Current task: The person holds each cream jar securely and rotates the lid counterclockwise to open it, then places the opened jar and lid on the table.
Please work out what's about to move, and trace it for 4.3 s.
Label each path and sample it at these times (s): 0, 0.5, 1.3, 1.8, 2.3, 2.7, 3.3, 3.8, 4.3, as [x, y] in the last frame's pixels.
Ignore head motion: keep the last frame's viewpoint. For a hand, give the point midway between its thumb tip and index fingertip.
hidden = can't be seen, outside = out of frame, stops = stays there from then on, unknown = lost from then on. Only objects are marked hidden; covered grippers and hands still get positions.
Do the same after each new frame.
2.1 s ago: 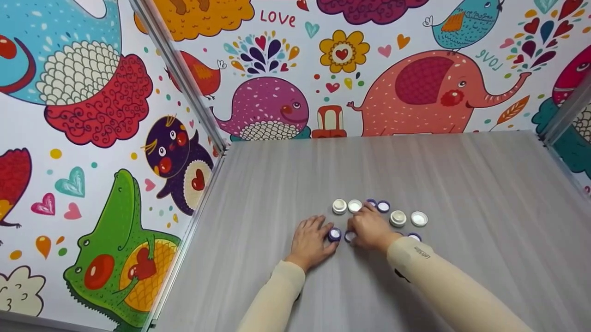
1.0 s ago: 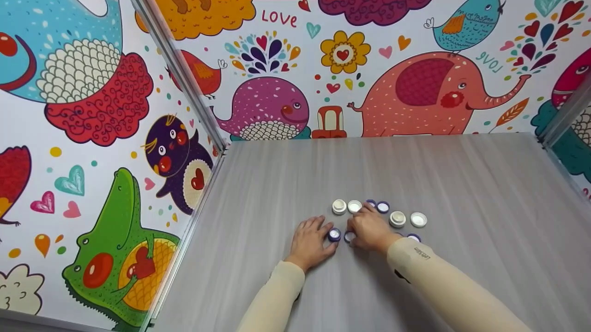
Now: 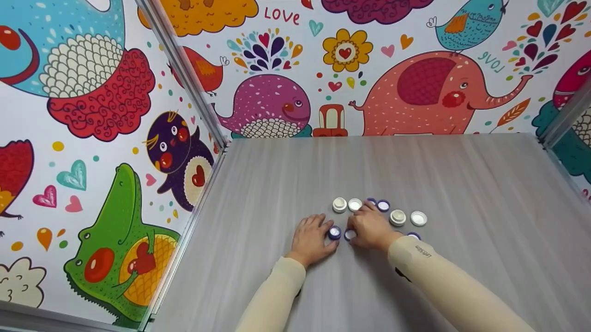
small purple cream jar: [334, 233] [334, 233] [334, 233] [335, 233] [352, 230] [365, 223] [365, 223] [362, 223] [360, 222]
purple jar lid: [350, 235] [350, 235] [349, 234] [350, 234] [366, 222] [369, 222] [370, 222] [366, 222] [364, 222]
left hand: [334, 235] [334, 236] [335, 235] [341, 232] [357, 229] stops
right hand: [351, 239] [351, 239] [352, 237] [359, 230] [370, 219] [374, 219] [374, 220] [370, 222] [368, 222]

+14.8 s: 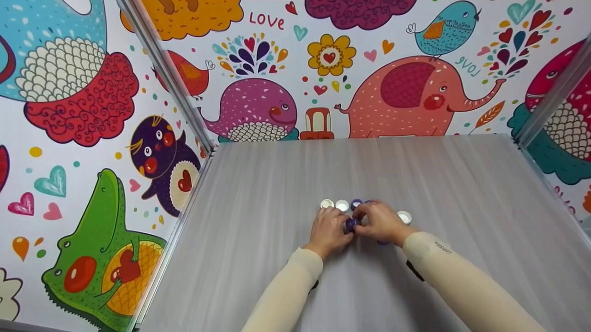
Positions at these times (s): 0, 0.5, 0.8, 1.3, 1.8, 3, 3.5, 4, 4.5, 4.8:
purple jar lid: [354, 223] [355, 222] [362, 220] [367, 224] [365, 228] stops
right hand: [354, 227] [355, 223] [362, 223] [365, 230] stops

